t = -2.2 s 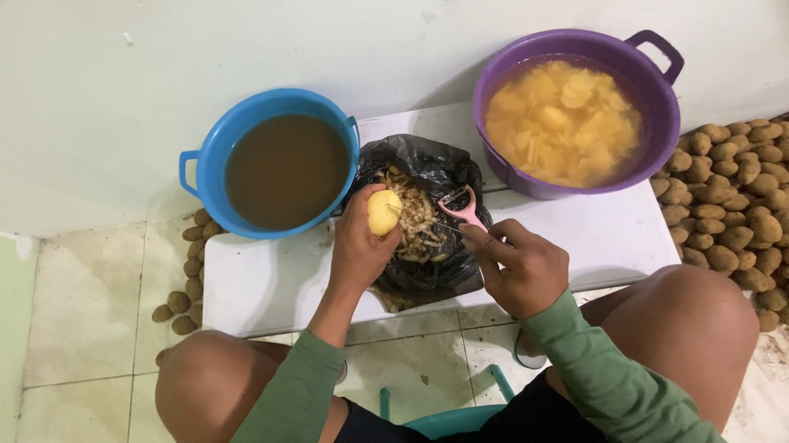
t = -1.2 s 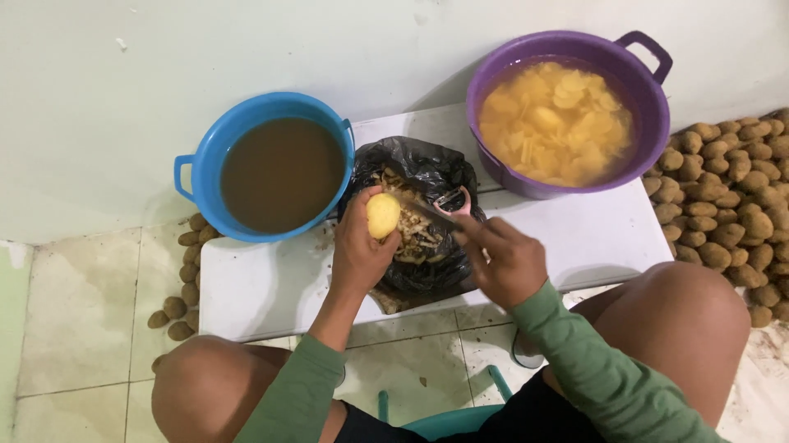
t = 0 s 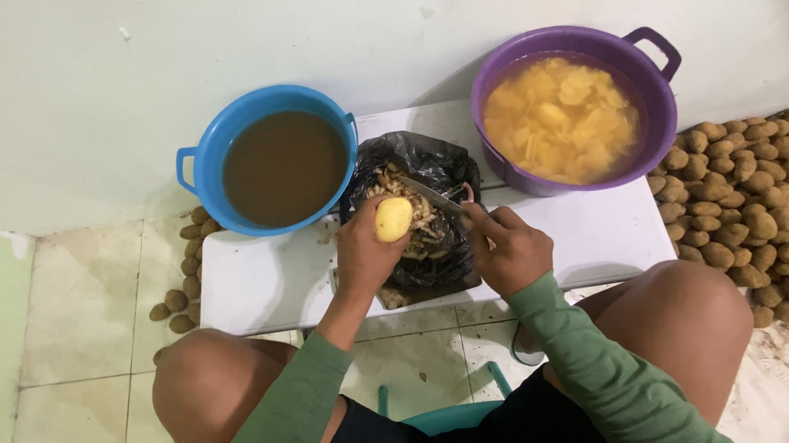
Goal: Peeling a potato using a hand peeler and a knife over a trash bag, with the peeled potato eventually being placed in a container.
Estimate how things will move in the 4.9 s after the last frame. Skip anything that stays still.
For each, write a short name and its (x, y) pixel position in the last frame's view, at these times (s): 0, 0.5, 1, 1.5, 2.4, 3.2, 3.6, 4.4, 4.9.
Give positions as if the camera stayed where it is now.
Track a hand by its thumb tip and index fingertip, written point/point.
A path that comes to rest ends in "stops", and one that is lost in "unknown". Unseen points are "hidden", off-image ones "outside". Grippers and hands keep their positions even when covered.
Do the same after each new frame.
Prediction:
peeled yellow potato: (392, 219) (387, 215) (373, 204) (371, 205) (373, 211) (374, 216) (385, 217) (388, 221) (391, 222)
kitchen knife: (454, 208) (445, 212) (444, 237) (443, 239) (433, 236) (441, 228) (441, 220) (441, 224) (446, 217)
left hand: (406, 230)/(385, 195) (404, 226)/(382, 189) (392, 217)/(367, 175) (393, 217)/(370, 170) (392, 227)/(370, 188) (387, 228)/(368, 191) (410, 229)/(388, 186) (401, 232)/(391, 194) (403, 236)/(390, 198)
right hand: (471, 224)/(464, 214) (462, 227)/(457, 212) (463, 239)/(457, 225) (461, 242)/(455, 230) (451, 241)/(446, 229) (452, 237)/(448, 226) (453, 232)/(452, 218) (454, 234)/(446, 221) (463, 232)/(455, 225)

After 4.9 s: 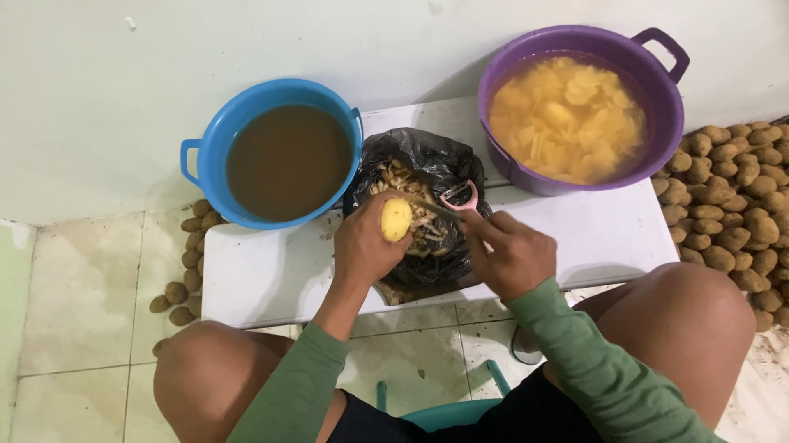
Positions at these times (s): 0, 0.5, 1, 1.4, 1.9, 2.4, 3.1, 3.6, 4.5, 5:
peeled yellow potato: (394, 219) (396, 217) (385, 211) (384, 211) (385, 212) (380, 208) (378, 209) (377, 211) stops
kitchen knife: (451, 214) (452, 211) (456, 222) (454, 224) (452, 228) (449, 232) (448, 222) (445, 226) (445, 227) (448, 218)
left hand: (407, 233)/(394, 195) (406, 232)/(389, 195) (387, 220)/(384, 178) (387, 221)/(384, 178) (387, 222)/(386, 178) (381, 220)/(372, 179) (383, 223)/(375, 180) (382, 224)/(374, 183) (387, 230)/(379, 192) (390, 234)/(383, 198)

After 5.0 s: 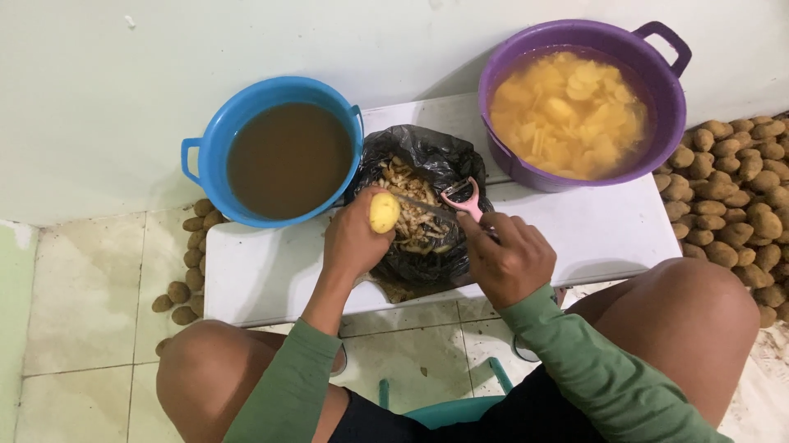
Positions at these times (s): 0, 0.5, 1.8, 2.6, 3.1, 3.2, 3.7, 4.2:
kitchen knife: (450, 214) (442, 226) (449, 212) (439, 228) (450, 217) (451, 223) (447, 222) (443, 227)
left hand: (391, 231)/(385, 195) (394, 229)/(388, 191) (400, 237)/(393, 200) (407, 228)/(393, 205) (408, 229)/(387, 211) (398, 225)/(383, 197) (391, 220)/(386, 189) (390, 220)/(382, 192)
right hand: (474, 223)/(463, 220) (462, 230)/(453, 220) (459, 225)/(456, 213) (458, 232)/(449, 217) (466, 225)/(461, 214) (468, 229)/(464, 218) (459, 232)/(457, 219) (460, 232)/(458, 222)

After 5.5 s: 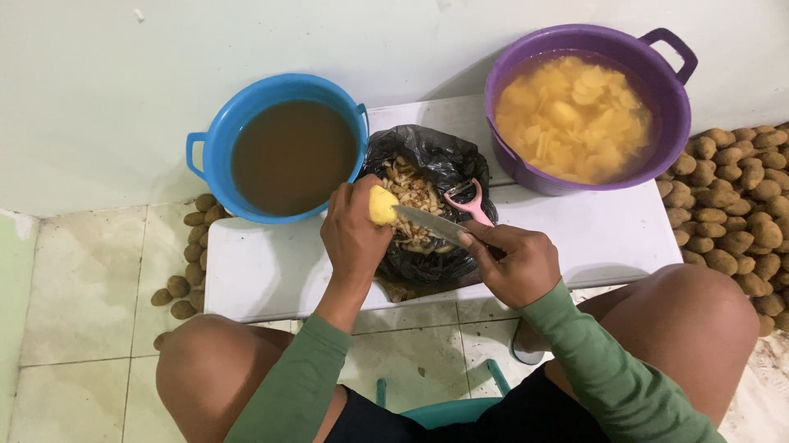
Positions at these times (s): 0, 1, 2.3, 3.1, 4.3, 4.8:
kitchen knife: (452, 231) (444, 228) (451, 216) (456, 214) (448, 224) (448, 225)
right hand: (466, 237)/(465, 225) (465, 234)/(455, 228) (468, 229)/(460, 217) (467, 228)/(467, 215) (485, 235)/(462, 225) (485, 235)/(460, 225)

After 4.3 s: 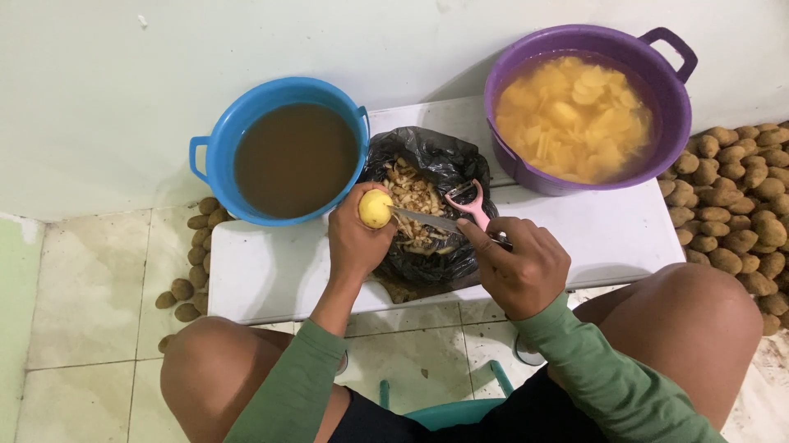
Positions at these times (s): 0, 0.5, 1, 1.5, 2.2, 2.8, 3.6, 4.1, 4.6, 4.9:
left hand: (389, 218)/(386, 190) (389, 218)/(384, 189) (389, 224)/(389, 196) (394, 230)/(396, 203) (392, 226)/(395, 199) (396, 230)/(401, 203) (395, 219)/(386, 191) stops
right hand: (486, 235)/(462, 226) (485, 236)/(461, 225) (486, 238)/(458, 225) (484, 240)/(454, 227) (471, 238)/(449, 219) (469, 233)/(457, 213) (469, 237)/(459, 218) stops

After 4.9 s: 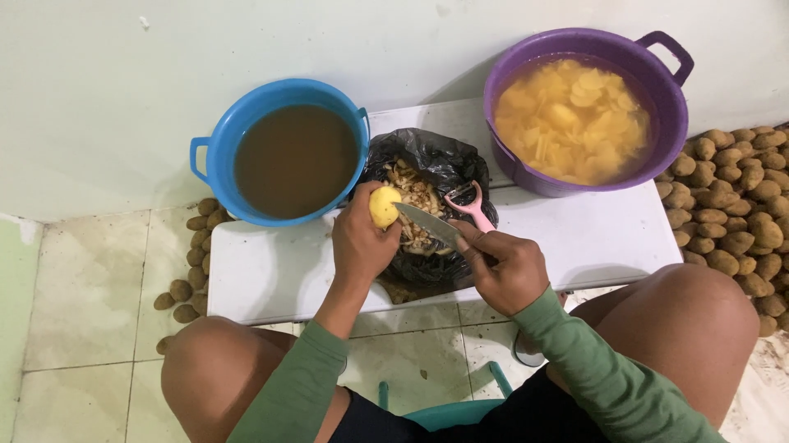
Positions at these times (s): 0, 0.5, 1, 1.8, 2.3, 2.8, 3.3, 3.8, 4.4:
peeled yellow potato: (383, 207) (388, 196) (398, 206) (396, 208) (397, 213) (401, 217) (402, 214) (404, 217) (393, 206)
kitchen knife: (448, 234) (445, 239) (450, 227) (451, 225) (448, 221) (451, 217) (445, 228) (449, 220) (456, 229)
left hand: (395, 221)/(384, 189) (391, 214)/(375, 170) (411, 221)/(391, 186) (406, 225)/(388, 191) (407, 234)/(408, 203) (416, 242)/(413, 214) (412, 238)/(407, 218) (413, 237)/(404, 217) (408, 221)/(396, 181)
right hand: (463, 240)/(455, 225) (459, 245)/(447, 235) (466, 234)/(460, 220) (472, 235)/(460, 217) (471, 229)/(458, 217) (471, 225)/(460, 212) (464, 232)/(453, 218) (463, 232)/(452, 215) (473, 237)/(467, 223)

